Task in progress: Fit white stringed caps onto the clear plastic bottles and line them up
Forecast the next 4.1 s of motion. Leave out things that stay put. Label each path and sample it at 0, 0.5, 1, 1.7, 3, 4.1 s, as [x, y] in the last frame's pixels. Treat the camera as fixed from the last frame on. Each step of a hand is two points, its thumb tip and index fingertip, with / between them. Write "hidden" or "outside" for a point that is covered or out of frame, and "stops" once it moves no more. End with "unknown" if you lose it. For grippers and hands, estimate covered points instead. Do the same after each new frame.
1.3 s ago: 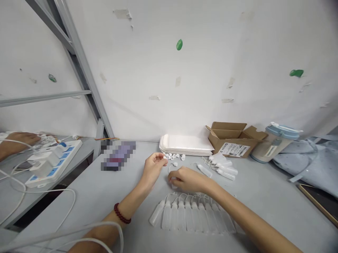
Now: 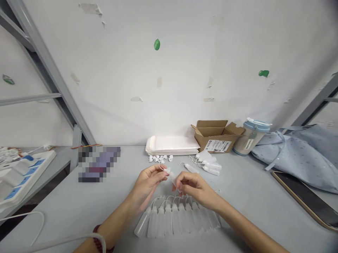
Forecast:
small white cap: [167, 171] [169, 175] [171, 177] [169, 172] [170, 177] [171, 178]
left hand: [168, 172]/[167, 169] [171, 178]/[173, 174] [173, 180]/[176, 181] [170, 173]/[170, 171] [174, 180]/[177, 179] [172, 173]/[170, 187]
right hand: [178, 185]/[178, 191] [181, 186]/[182, 188] [176, 181]/[172, 175] [178, 177]/[174, 177] [179, 173]/[180, 177] [179, 173]/[180, 179]

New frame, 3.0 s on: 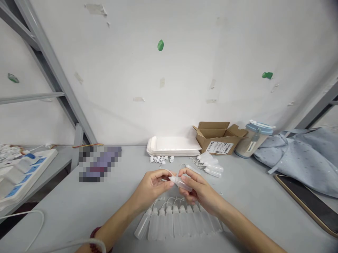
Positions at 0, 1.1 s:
left hand: [176, 182]/[178, 181] [174, 175]/[172, 188]

